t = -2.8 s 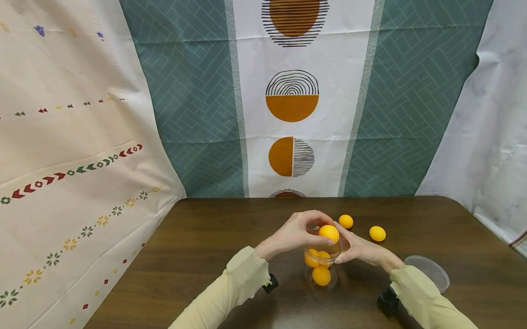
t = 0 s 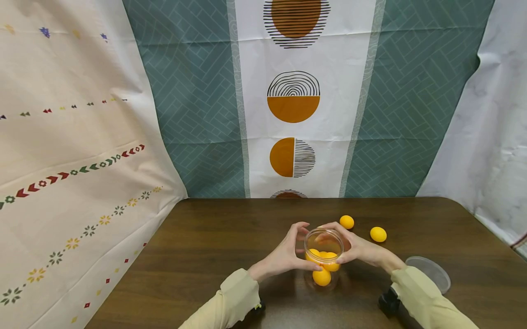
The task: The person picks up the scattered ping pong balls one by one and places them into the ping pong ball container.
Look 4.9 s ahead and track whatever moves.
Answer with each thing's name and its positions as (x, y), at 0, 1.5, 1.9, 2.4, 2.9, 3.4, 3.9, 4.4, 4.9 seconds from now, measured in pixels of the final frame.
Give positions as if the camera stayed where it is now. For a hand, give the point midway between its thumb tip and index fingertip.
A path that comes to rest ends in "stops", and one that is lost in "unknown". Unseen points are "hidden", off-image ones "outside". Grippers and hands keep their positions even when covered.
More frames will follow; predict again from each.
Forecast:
right hand: (326, 244) (326, 243) (329, 242) (342, 233) (360, 222) (374, 215) (380, 218) (382, 220) (383, 222)

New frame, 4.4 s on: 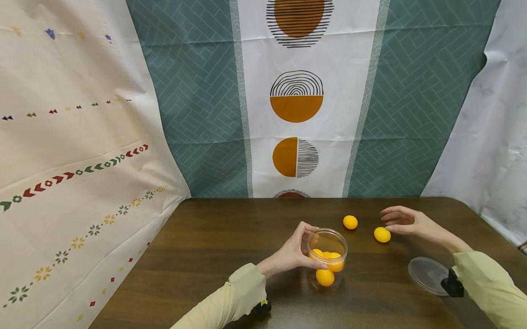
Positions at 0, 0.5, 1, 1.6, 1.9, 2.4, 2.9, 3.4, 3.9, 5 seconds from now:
right hand: (386, 220) (387, 222) (385, 223) (382, 226) (382, 228) (382, 229) stops

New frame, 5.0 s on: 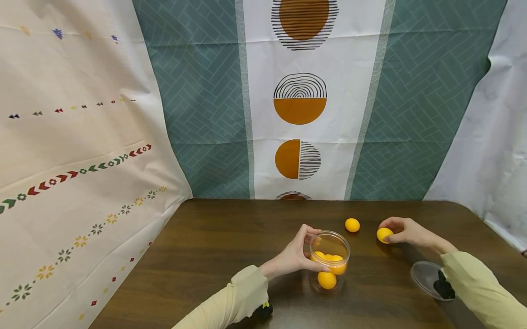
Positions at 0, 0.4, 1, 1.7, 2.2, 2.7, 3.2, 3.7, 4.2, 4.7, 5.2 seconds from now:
orange ping pong ball: (385, 235) (383, 234) (376, 230) (366, 229) (360, 227) (352, 226) (347, 223) (339, 225) (337, 227) stops
right hand: (381, 234) (379, 233) (371, 230) (363, 228) (357, 227) (349, 226) (343, 223) (337, 226) (334, 227) (333, 229) (331, 230)

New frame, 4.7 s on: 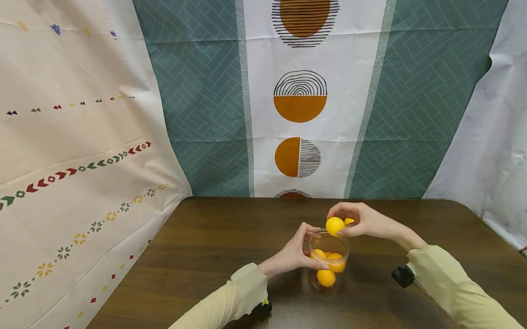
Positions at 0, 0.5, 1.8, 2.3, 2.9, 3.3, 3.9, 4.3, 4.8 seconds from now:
orange ping pong ball: (335, 227) (334, 228) (328, 246) stops
right hand: (333, 227) (331, 228) (333, 228) (334, 226) (340, 211) (343, 206) (350, 203) (352, 203) (355, 204)

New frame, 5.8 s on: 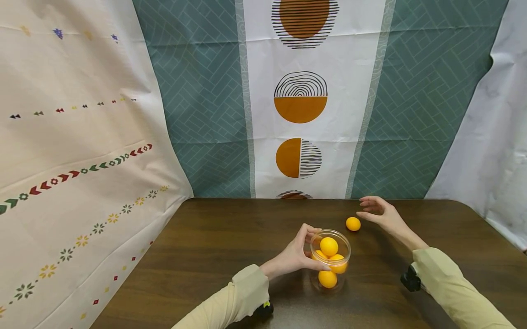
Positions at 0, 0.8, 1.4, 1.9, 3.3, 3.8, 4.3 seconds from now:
right hand: (359, 207) (359, 211) (356, 213) (354, 214) (349, 217) (347, 221) (349, 223)

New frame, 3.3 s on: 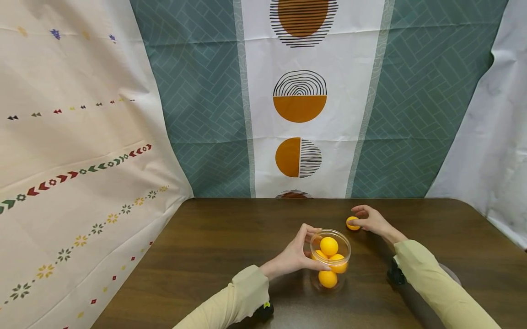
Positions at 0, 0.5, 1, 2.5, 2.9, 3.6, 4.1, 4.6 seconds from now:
orange ping pong ball: (353, 223) (353, 223) (354, 223) (349, 217) (346, 215) (338, 213) (336, 211) (334, 215)
right hand: (349, 216) (347, 220) (349, 222) (346, 217) (342, 215) (333, 212) (330, 211) (329, 215)

